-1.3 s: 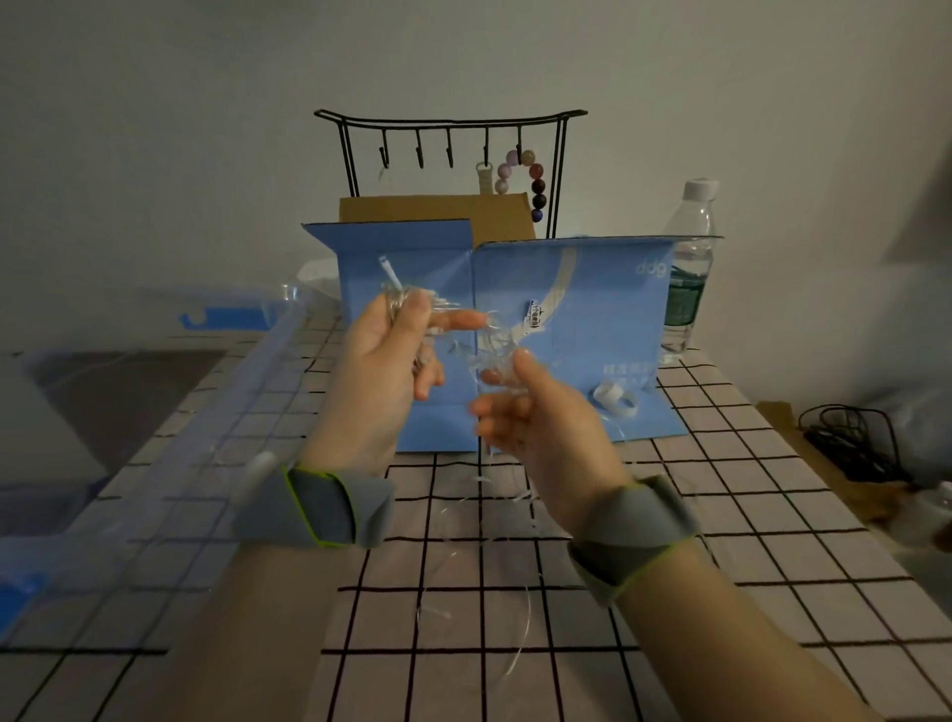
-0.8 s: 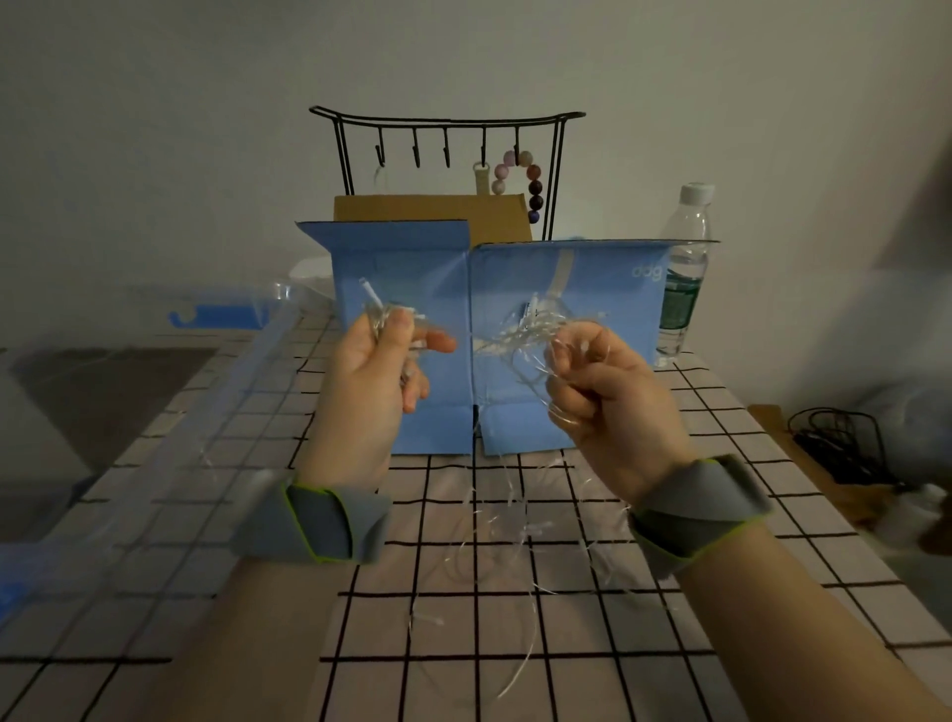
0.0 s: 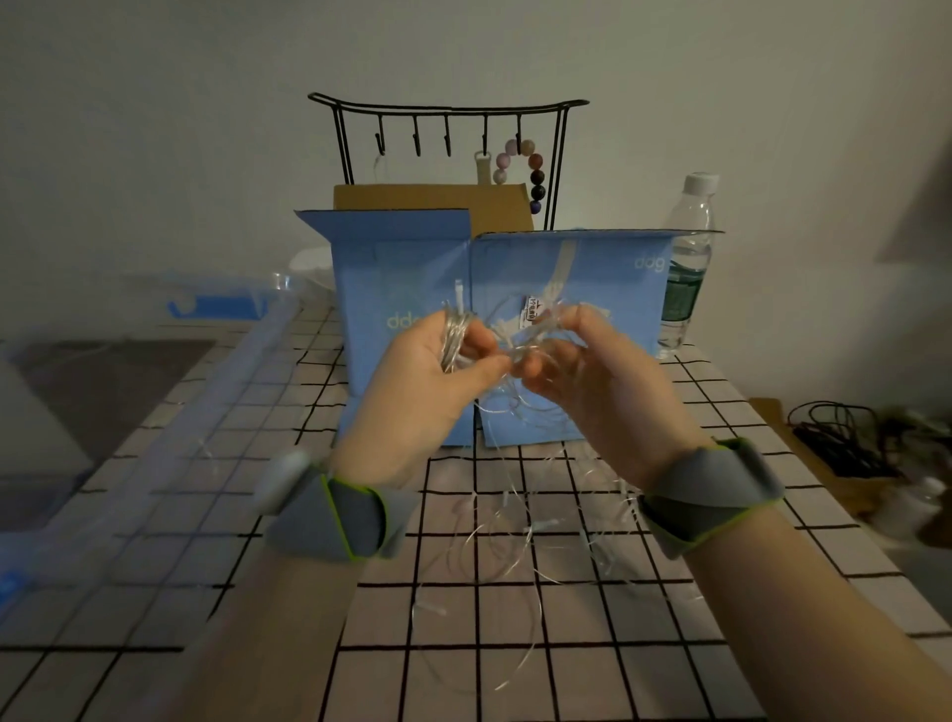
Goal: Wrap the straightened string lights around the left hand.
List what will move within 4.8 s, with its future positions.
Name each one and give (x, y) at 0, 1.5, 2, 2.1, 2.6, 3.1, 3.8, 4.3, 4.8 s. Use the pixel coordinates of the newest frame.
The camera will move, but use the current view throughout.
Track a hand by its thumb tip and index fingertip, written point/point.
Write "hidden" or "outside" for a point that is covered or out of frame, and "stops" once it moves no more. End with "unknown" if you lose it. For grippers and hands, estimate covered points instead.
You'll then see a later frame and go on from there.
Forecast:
clear wire string lights: (503, 354) (508, 359) (504, 363) (505, 364) (503, 384) (475, 379) (433, 404) (433, 405) (488, 338)
left hand: (507, 356)/(499, 348) (514, 372)/(483, 365) (459, 361)/(472, 355) (459, 362)/(480, 354) (434, 342)/(440, 350) (367, 308)/(421, 333) (394, 317)/(426, 332) (396, 321)/(420, 332) (419, 334)/(454, 367)
right hand: (551, 326)/(528, 335) (532, 365)/(545, 375) (551, 361)/(571, 361) (555, 372)/(576, 359) (542, 372)/(532, 372) (567, 363)/(549, 393) (568, 413)/(534, 378) (471, 412)/(471, 411) (522, 360)/(530, 360)

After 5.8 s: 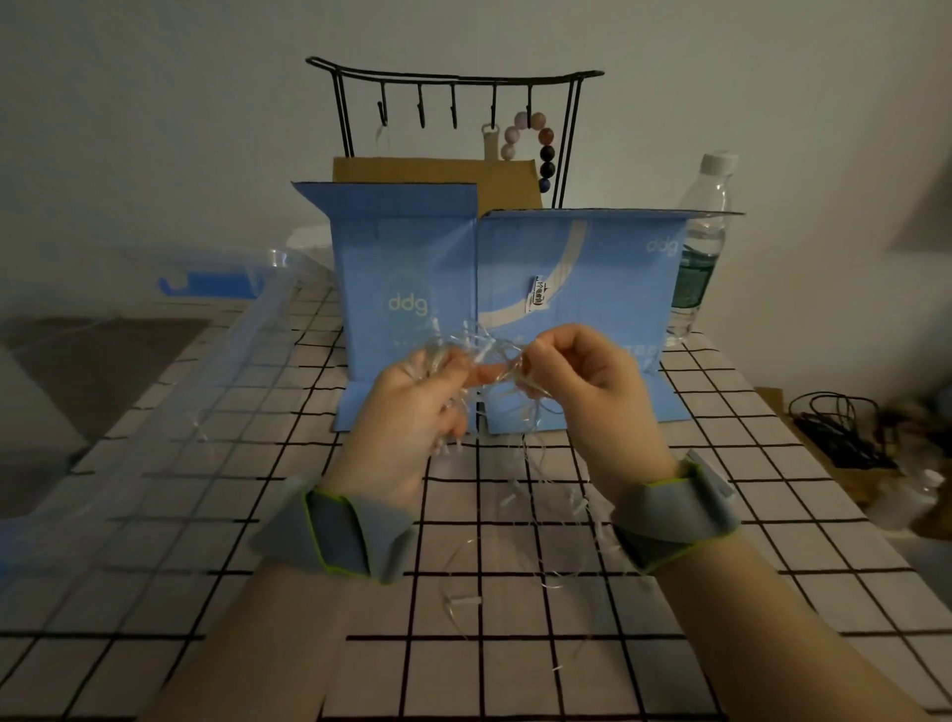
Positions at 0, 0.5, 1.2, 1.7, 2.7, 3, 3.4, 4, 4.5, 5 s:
clear wire string lights: (479, 351) (499, 373) (386, 363) (327, 261) (348, 196) (438, 256) (525, 388) (407, 277) (345, 226) (430, 262)
left hand: (465, 354)/(485, 366) (469, 364)/(469, 386) (289, 306)/(331, 329) (203, 210)/(265, 233) (21, 58)/(107, 81) (462, 244)/(459, 291) (557, 398)/(535, 427) (358, 235)/(376, 271) (286, 182)/(315, 210) (448, 263)/(469, 278)
right hand: (528, 344)/(523, 361) (553, 343)/(538, 345) (633, 337)/(636, 356) (622, 422)/(604, 405) (647, 324)/(594, 340) (574, 366)/(560, 335) (556, 331)/(535, 316) (684, 323)/(666, 339) (621, 372)/(626, 422) (455, 297)/(485, 226)

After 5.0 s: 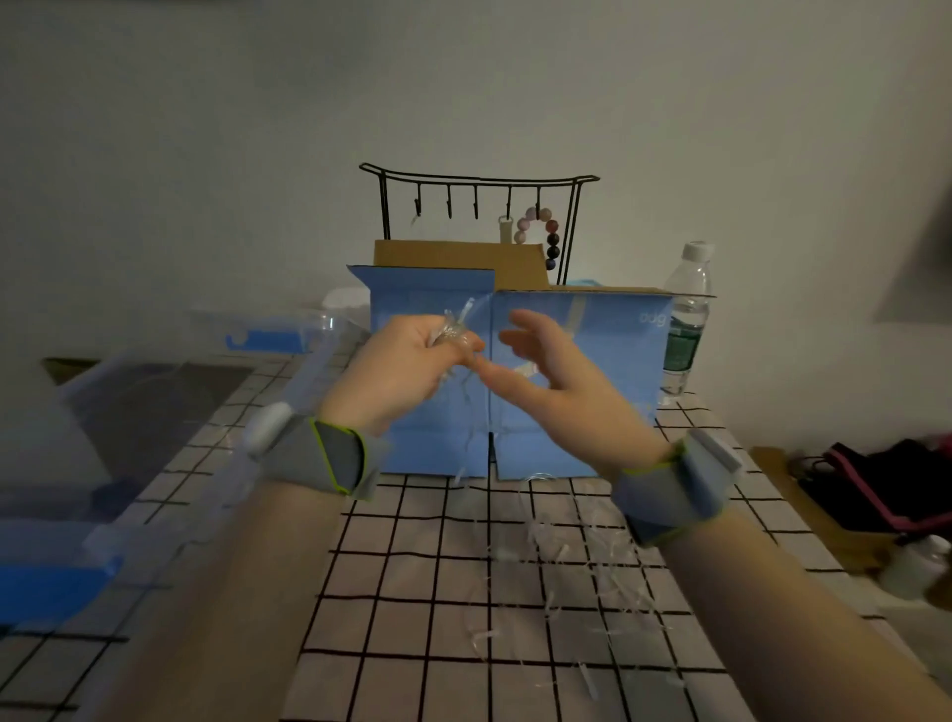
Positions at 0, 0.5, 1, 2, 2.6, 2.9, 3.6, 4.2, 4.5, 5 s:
clear wire string lights: (458, 333) (428, 350) (455, 378) (506, 458) (477, 442) (471, 415) (490, 470) (496, 467) (514, 461) (497, 447)
left hand: (472, 335)/(488, 347) (426, 339)/(443, 355) (476, 376)/(476, 393) (492, 411)/(496, 441) (459, 392)/(498, 398) (496, 416)/(499, 420) (504, 418)/(507, 483) (507, 417)/(518, 468) (528, 439)/(536, 458) (475, 400)/(504, 408)
right hand: (479, 364)/(502, 307) (498, 372)/(481, 407) (490, 382)/(486, 394) (505, 430)/(501, 449) (481, 476)/(489, 495) (487, 480)/(481, 482) (491, 446)/(494, 418) (502, 425)/(511, 458) (515, 412)/(526, 451) (495, 470)/(504, 477)

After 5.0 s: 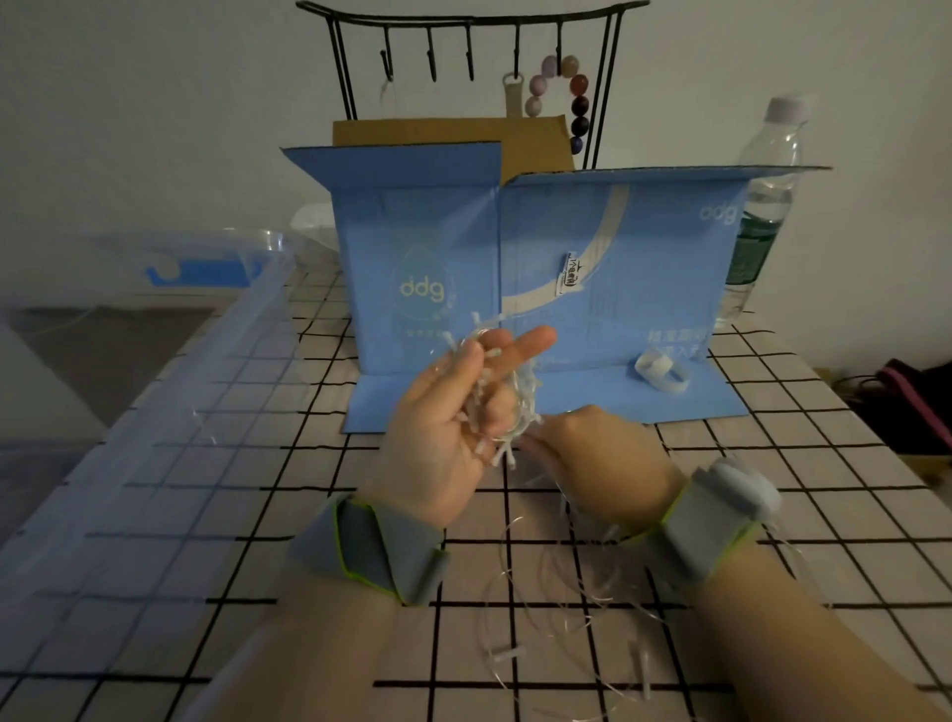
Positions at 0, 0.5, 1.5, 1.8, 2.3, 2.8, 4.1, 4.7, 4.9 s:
clear wire string lights: (513, 402) (464, 379) (501, 384) (519, 410) (483, 405) (485, 371) (530, 400) (523, 448) (532, 428)
left hand: (480, 342)/(523, 350) (464, 332)/(494, 347) (490, 361)/(472, 423) (488, 342)/(481, 396) (452, 332)/(476, 381) (507, 364)/(526, 381) (538, 390)/(541, 436) (537, 401)/(576, 459) (537, 414)/(563, 441)
right hand: (511, 429)/(522, 433) (511, 440)/(499, 442) (598, 372)/(611, 394) (585, 359)/(589, 380) (514, 442)/(504, 453) (545, 420)/(535, 433) (537, 395)/(523, 391) (530, 407)/(490, 387) (544, 399)/(528, 373)

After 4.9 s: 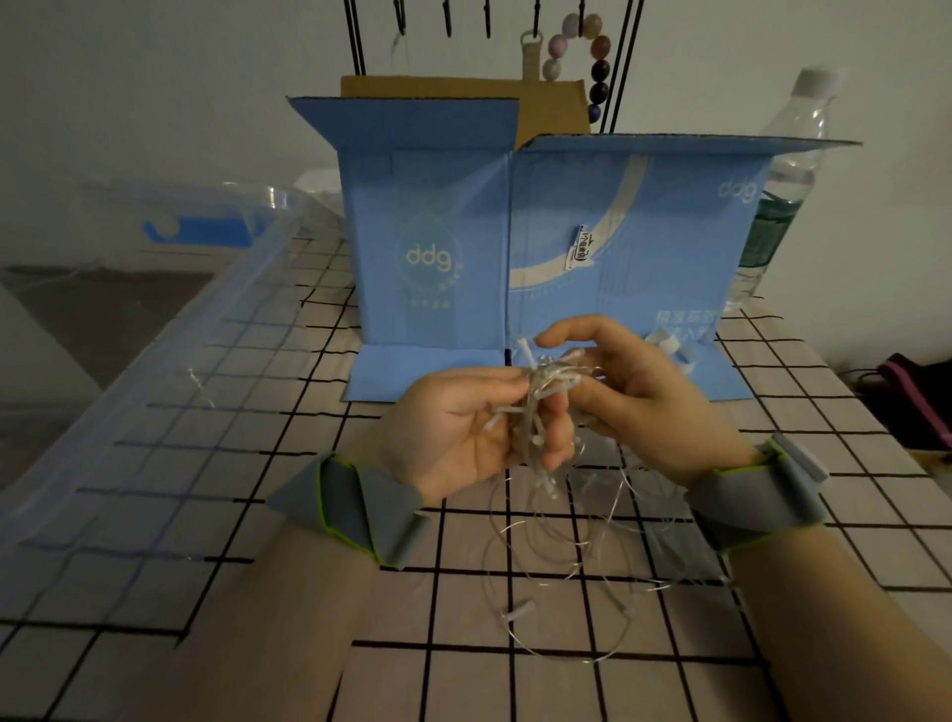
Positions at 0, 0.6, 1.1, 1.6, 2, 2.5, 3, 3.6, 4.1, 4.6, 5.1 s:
clear wire string lights: (538, 399) (508, 400) (448, 358) (441, 340) (445, 345) (439, 334) (460, 347) (488, 373) (545, 368) (506, 342) (491, 323)
left hand: (545, 385)/(571, 412) (476, 311)/(448, 380) (410, 273)/(421, 341) (394, 254)/(412, 319) (418, 266)/(437, 334) (376, 258)/(436, 275) (415, 267)/(455, 310) (453, 274)/(486, 338) (564, 372)/(520, 397) (517, 321)/(533, 351) (506, 315)/(515, 356)
right hand: (552, 371)/(536, 344) (542, 413)/(538, 395) (569, 353)/(556, 377) (603, 338)/(610, 324) (661, 292)/(659, 293) (595, 367)/(578, 378) (524, 370)/(520, 428) (609, 359)/(606, 381) (690, 323)/(667, 349) (608, 436)/(598, 449) (550, 349)/(534, 371)

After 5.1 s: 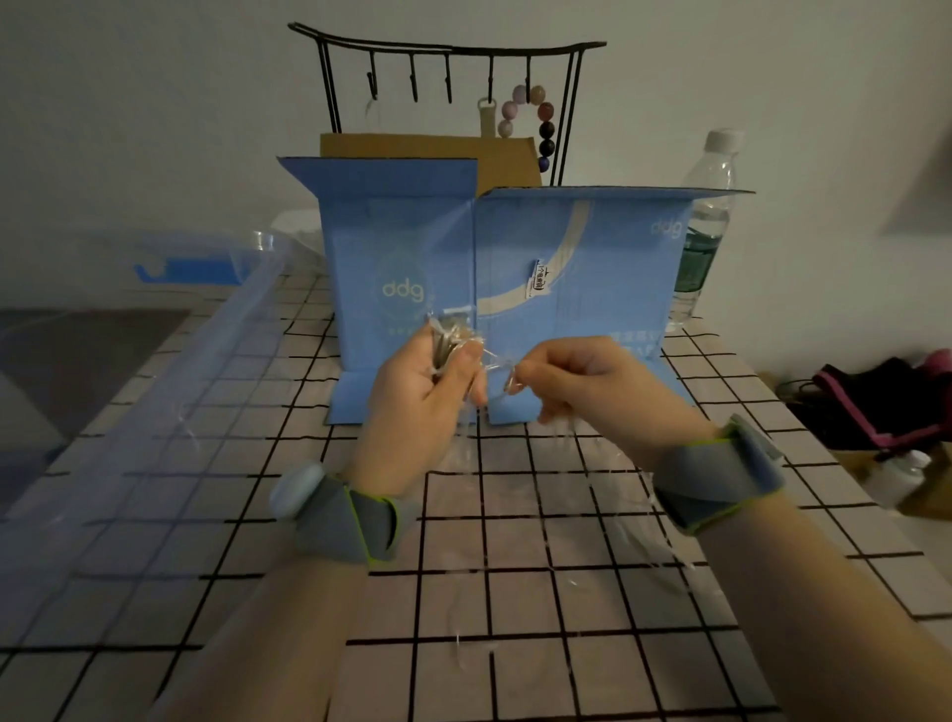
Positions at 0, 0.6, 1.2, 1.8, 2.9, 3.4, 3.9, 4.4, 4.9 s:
clear wire string lights: (461, 345) (426, 329) (425, 337) (427, 335) (438, 354) (425, 369) (470, 372) (428, 358) (439, 372)
left hand: (474, 338)/(483, 372) (431, 317)/(454, 344) (438, 317)/(452, 349) (437, 323)/(458, 338) (433, 328)/(455, 348) (396, 323)/(421, 355) (469, 348)/(459, 398) (374, 304)/(396, 342) (396, 306)/(417, 355)
right hand: (513, 365)/(500, 385) (678, 316)/(705, 348) (602, 394)/(626, 405) (536, 352)/(539, 376) (487, 360)/(476, 354) (528, 369)/(563, 401) (596, 278)/(614, 325) (590, 372)/(604, 391) (458, 366)/(446, 381)

